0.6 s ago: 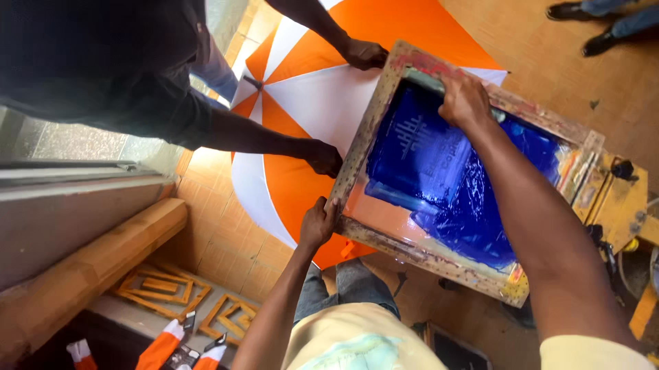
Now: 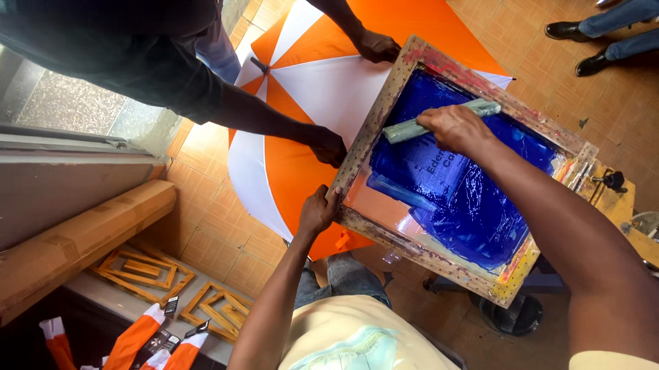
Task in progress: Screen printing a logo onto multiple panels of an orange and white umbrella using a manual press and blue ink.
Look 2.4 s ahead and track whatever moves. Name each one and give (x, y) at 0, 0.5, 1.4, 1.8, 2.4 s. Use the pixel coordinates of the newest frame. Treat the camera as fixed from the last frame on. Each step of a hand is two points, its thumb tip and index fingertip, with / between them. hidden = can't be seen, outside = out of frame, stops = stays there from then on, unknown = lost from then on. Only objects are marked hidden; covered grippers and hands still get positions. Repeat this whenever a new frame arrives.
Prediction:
pale green squeegee: (442, 120) (422, 165) (511, 160) (466, 109) (422, 180)
left hand: (326, 203)/(340, 192) (336, 191)/(330, 205) stops
right hand: (438, 131)/(426, 131) (420, 173)/(405, 176) (506, 175)/(509, 160) (461, 119)/(457, 99) (417, 185)/(409, 166)

